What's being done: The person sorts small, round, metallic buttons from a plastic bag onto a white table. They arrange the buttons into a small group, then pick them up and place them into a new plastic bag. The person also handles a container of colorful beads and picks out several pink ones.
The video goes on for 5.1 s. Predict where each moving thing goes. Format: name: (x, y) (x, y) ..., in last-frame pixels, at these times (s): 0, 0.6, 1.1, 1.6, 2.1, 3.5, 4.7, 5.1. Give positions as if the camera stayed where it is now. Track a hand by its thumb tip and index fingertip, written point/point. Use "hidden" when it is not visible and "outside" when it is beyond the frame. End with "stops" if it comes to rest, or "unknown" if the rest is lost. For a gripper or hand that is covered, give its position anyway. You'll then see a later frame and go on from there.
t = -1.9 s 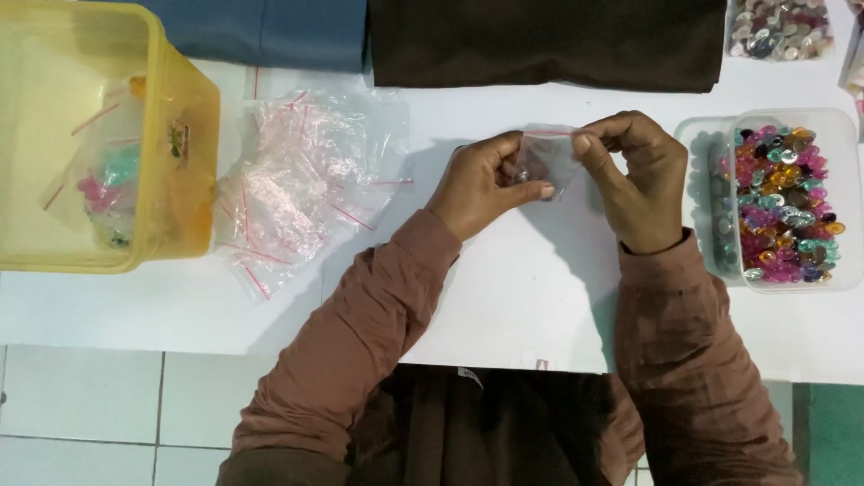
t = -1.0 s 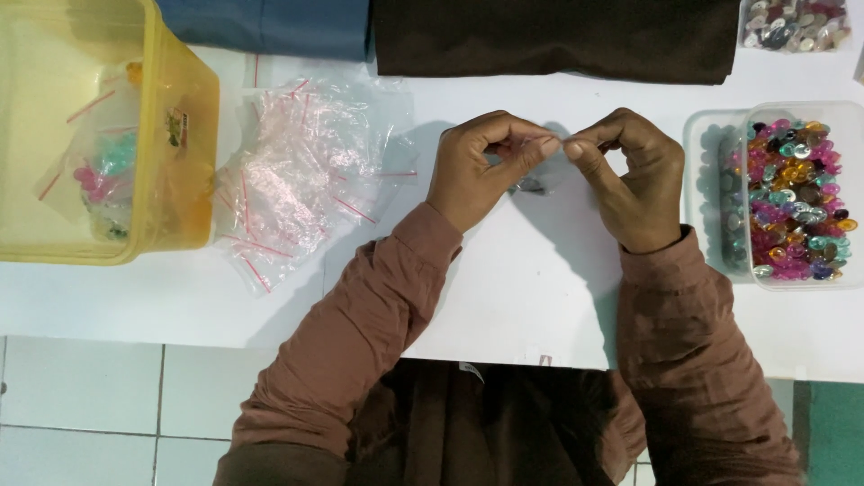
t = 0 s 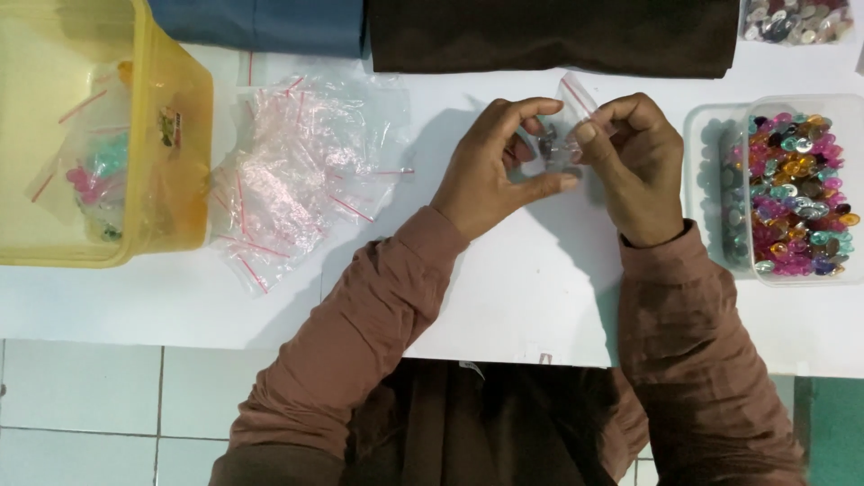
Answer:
small clear zip bag of metallic buttons: (567, 128) (533, 106) (549, 125) (555, 129) (538, 109) (547, 168) (536, 135) (545, 152)
left hand: (575, 186)/(557, 111) (532, 130)/(520, 96) (516, 114)/(521, 103) (551, 146)/(543, 109) (532, 126)/(518, 85) (550, 141)/(553, 132) (529, 127)/(529, 82) (544, 141)/(550, 103)
right hand: (581, 127)/(591, 126) (566, 145)/(567, 108) (582, 134)/(593, 129) (601, 115)/(597, 110) (542, 168)/(559, 158) (564, 138)/(570, 136) (562, 169)/(546, 155) (575, 129)/(579, 125)

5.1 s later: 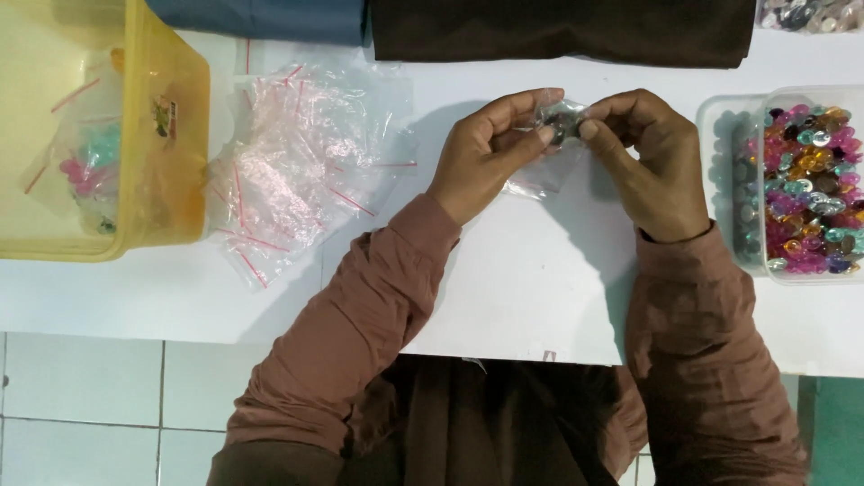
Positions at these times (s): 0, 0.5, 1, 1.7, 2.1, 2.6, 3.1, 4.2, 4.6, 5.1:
small clear zip bag of metallic buttons: (551, 146) (557, 147) (562, 143) (550, 151) (555, 146) (550, 167) (550, 160) (560, 126) (583, 101) (593, 97)
left hand: (550, 135)/(557, 94) (556, 147)/(560, 109) (558, 149)/(565, 110) (545, 128)/(535, 69) (553, 147)/(559, 91) (560, 140)/(562, 132) (549, 122)/(563, 120) (533, 109)/(552, 99) (554, 144)/(557, 112) (555, 140)/(555, 100)
right hand: (583, 122)/(587, 118) (589, 116)/(590, 125) (577, 130)/(583, 132) (562, 157)/(556, 142) (586, 119)/(585, 106) (565, 135)/(571, 135) (578, 126)/(571, 121) (564, 140)/(562, 137) (567, 139)/(572, 121) (564, 142)/(574, 124)

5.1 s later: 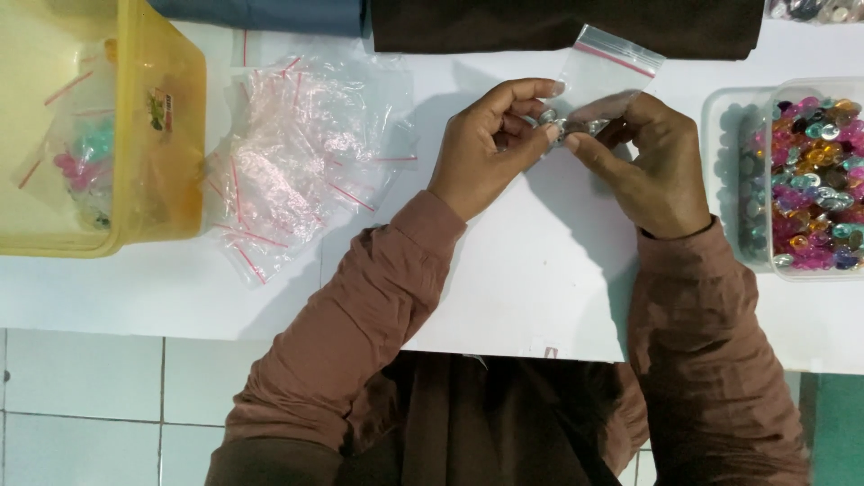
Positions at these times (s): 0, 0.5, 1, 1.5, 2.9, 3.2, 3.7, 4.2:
small clear zip bag of metallic buttons: (597, 89) (569, 157) (605, 99) (572, 137) (562, 131) (608, 91) (559, 94) (563, 88)
left hand: (557, 134)/(557, 92) (548, 121)/(549, 83) (532, 98)/(564, 106) (564, 132)/(564, 111) (538, 99)/(555, 98) (560, 123)/(567, 88) (550, 140)/(564, 104) (561, 147)/(564, 94)
right hand: (566, 136)/(577, 117) (578, 140)/(571, 136) (592, 111)/(599, 111) (564, 138)/(561, 142) (559, 143)/(565, 141) (597, 107)/(604, 109) (609, 100)/(613, 86) (581, 123)/(579, 118)

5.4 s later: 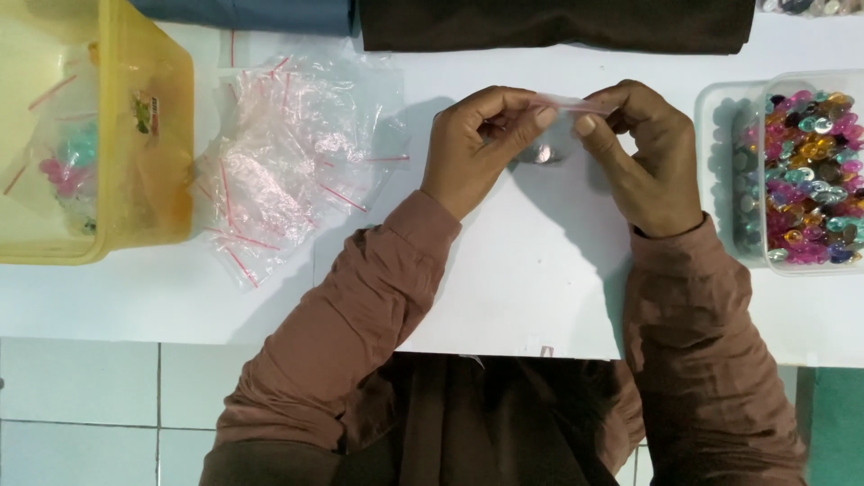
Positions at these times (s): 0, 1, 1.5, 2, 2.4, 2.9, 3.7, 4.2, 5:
small clear zip bag of metallic buttons: (559, 130) (574, 117) (582, 123) (591, 123) (590, 128) (590, 130) (572, 112) (559, 87) (579, 80)
left hand: (550, 118)/(551, 110) (566, 148)/(565, 95) (565, 170)/(574, 115) (566, 182)/(582, 120) (571, 184)/(588, 129) (570, 191)/(592, 131) (550, 138)/(567, 113) (541, 112)/(556, 95) (551, 140)/(549, 74)
right hand: (578, 117)/(579, 113) (627, 92)/(614, 111) (630, 86)/(612, 102) (645, 77)/(628, 99) (641, 78)/(627, 100) (637, 79)/(627, 99) (613, 106)/(582, 113) (562, 136)/(576, 116) (569, 129)/(573, 117)

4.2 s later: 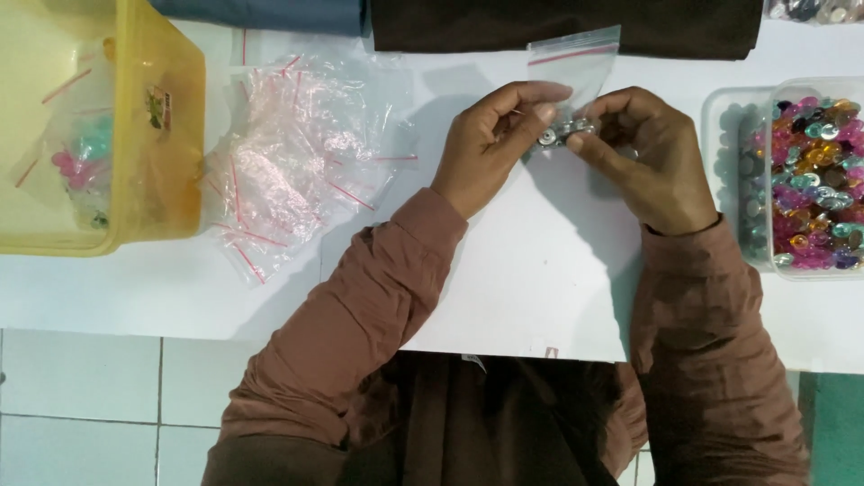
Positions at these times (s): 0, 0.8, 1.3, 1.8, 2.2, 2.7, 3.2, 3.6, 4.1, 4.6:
small clear zip bag of metallic buttons: (568, 89) (588, 83) (603, 82) (607, 100) (602, 131) (606, 133) (599, 108) (615, 115) (596, 133) (575, 134)
left hand: (550, 113)/(565, 97) (559, 141)/(559, 76) (555, 134)/(565, 82) (556, 148)/(562, 87) (559, 146)/(565, 84) (577, 150)/(572, 97) (572, 144)/(564, 116) (575, 155)/(580, 114) (582, 138)/(575, 108) (564, 118)/(565, 115)
right hand: (569, 138)/(584, 117) (577, 130)/(582, 119) (580, 138)/(578, 123) (579, 146)/(583, 132) (577, 150)/(587, 130) (579, 148)/(590, 132) (610, 108)/(604, 105) (635, 92)/(615, 101) (598, 113)/(593, 113) (595, 113)/(590, 110)

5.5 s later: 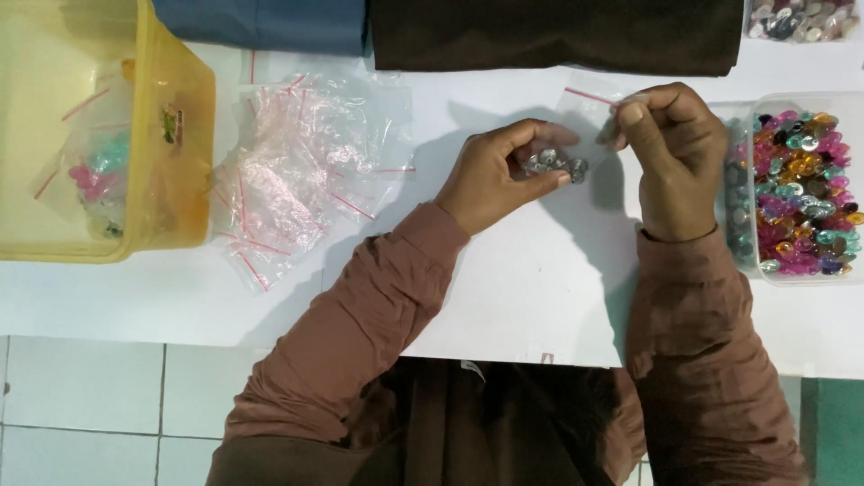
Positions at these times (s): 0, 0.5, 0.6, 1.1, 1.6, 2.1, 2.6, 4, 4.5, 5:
small clear zip bag of metallic buttons: (575, 128) (581, 110) (580, 105) (580, 91) (584, 98) (595, 119) (593, 125) (544, 136) (584, 126) (341, 198)
left hand: (565, 179)/(572, 144) (557, 171)/(563, 129) (556, 164)/(560, 127) (552, 149)/(553, 115) (552, 153)/(554, 118) (560, 154)/(568, 143) (559, 154)/(569, 147) (531, 122)/(528, 116) (549, 159)/(547, 141) (326, 249)/(357, 236)
right hand: (627, 105)/(626, 115) (578, 138)/(582, 127) (564, 144)/(575, 135) (565, 146)/(560, 135) (572, 141)/(569, 143) (594, 118)/(597, 132) (621, 108)/(621, 111) (569, 158)/(586, 158) (627, 102)/(639, 92) (382, 156)/(358, 155)

